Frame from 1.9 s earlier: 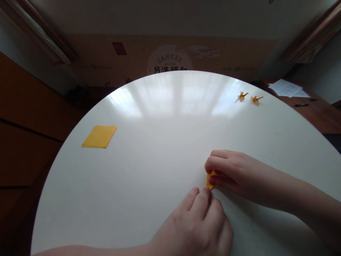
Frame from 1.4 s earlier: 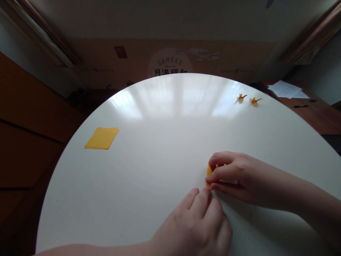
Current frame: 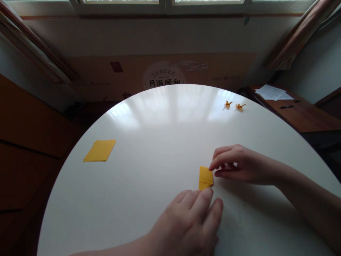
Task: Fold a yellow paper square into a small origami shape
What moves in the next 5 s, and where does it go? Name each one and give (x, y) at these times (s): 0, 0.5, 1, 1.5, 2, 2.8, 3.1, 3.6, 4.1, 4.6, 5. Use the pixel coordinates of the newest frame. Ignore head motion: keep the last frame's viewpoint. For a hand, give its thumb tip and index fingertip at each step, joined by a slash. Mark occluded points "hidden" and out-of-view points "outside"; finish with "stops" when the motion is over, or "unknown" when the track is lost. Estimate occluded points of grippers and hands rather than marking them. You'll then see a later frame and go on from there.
folded yellow origami paper: (206, 178) (207, 178) (209, 175) (203, 169) (203, 170) (214, 178) (211, 183) (209, 187) (209, 188) (214, 194) (213, 190)
left hand: (214, 228)/(218, 204) (209, 203)/(216, 199) (199, 191)/(203, 200) (194, 182)/(197, 189) (195, 178)/(198, 183) (203, 171)/(201, 172) (203, 174)/(200, 177) (202, 175)/(201, 178) (205, 178)/(201, 182) (209, 180)/(202, 183) (208, 178)/(201, 181)
right hand: (218, 174)/(211, 175) (214, 147)/(210, 145) (212, 144)/(208, 142) (214, 142)/(208, 140) (216, 173)/(208, 172) (212, 172)/(212, 172) (207, 174)/(206, 173) (204, 180)/(203, 179) (204, 182)/(206, 183) (214, 188)/(215, 189) (218, 186)/(222, 189)

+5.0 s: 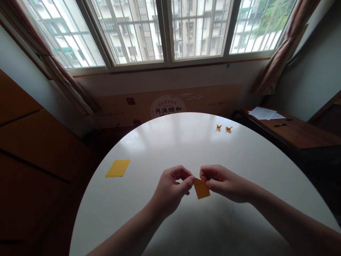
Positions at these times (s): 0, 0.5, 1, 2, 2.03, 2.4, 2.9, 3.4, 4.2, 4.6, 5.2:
folded yellow origami paper: (202, 188) (198, 176) (200, 181) (201, 177) (201, 175) (206, 167) (203, 176) (210, 162) (198, 171) (200, 188) (197, 194)
left hand: (197, 178)/(194, 182) (193, 172)/(192, 175) (196, 179)/(195, 181) (189, 181)/(189, 185) (189, 181)/(189, 184) (189, 172)/(191, 172) (194, 177)/(195, 182) (189, 173)/(190, 177) (191, 171)/(190, 177) (193, 178)/(191, 184) (189, 187)/(197, 189)
right hand: (206, 187)/(209, 188) (202, 178)/(202, 177) (198, 178)/(200, 181) (199, 172)/(200, 175) (200, 170)/(201, 174) (206, 161)/(207, 164) (195, 178)/(196, 180) (208, 159)/(210, 164) (206, 160)/(203, 161) (205, 189)/(200, 188) (202, 200)/(199, 201)

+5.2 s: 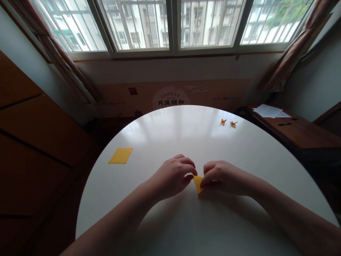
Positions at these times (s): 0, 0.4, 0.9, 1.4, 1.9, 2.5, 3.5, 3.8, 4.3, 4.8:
folded yellow origami paper: (199, 183) (200, 186) (198, 184) (198, 184) (200, 186) (204, 184) (200, 180) (199, 181) (199, 188) (193, 189)
left hand: (191, 176)/(199, 178) (191, 189)/(203, 200) (186, 191)/(201, 199) (182, 193)/(194, 204) (192, 192)/(194, 202) (194, 187)/(204, 193) unknown
right hand: (204, 189)/(200, 190) (206, 191)/(201, 193) (203, 187)/(201, 192) (202, 189)/(201, 190) (208, 191)/(203, 189) (205, 181)/(204, 185) (207, 181)/(205, 183) (205, 185)/(203, 187) (203, 193)/(200, 195) (197, 194)/(196, 197)

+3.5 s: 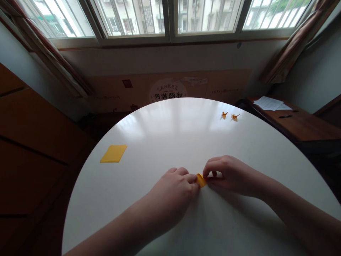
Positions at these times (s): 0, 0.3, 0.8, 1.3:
folded yellow origami paper: (201, 180) (200, 181) (199, 189) (193, 191)
right hand: (208, 181)/(206, 182) (206, 186)/(204, 188) (205, 195)/(202, 196) (198, 196)/(197, 199)

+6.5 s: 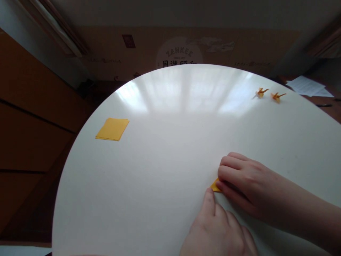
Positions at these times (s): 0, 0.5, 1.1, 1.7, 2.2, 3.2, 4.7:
folded yellow origami paper: (216, 186) (216, 187) (217, 183) (221, 183) (226, 181) (238, 173) (238, 181)
left hand: (234, 225)/(226, 235) (249, 236)/(231, 229) (248, 234)/(231, 221) (238, 234)/(225, 235) (231, 223)/(232, 228) (235, 172)/(232, 177) (238, 175)/(226, 181)
right hand: (221, 181)/(230, 194) (225, 183)/(219, 193) (218, 186)/(223, 197) (228, 189)/(223, 193) (240, 184)/(226, 180) (252, 188)/(240, 180) (241, 180)/(234, 183)

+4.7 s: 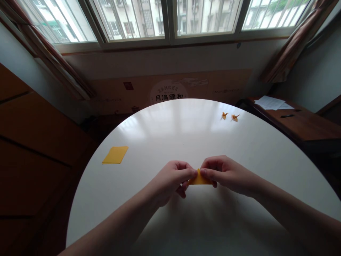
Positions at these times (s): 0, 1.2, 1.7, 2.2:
folded yellow origami paper: (200, 178) (193, 165) (198, 164) (197, 173)
left hand: (199, 173)/(194, 179) (197, 165)/(191, 153) (198, 163)/(195, 166) (191, 172)/(188, 174)
right hand: (199, 175)/(200, 180) (206, 163)/(203, 160) (200, 167)/(200, 171) (201, 163)/(198, 160)

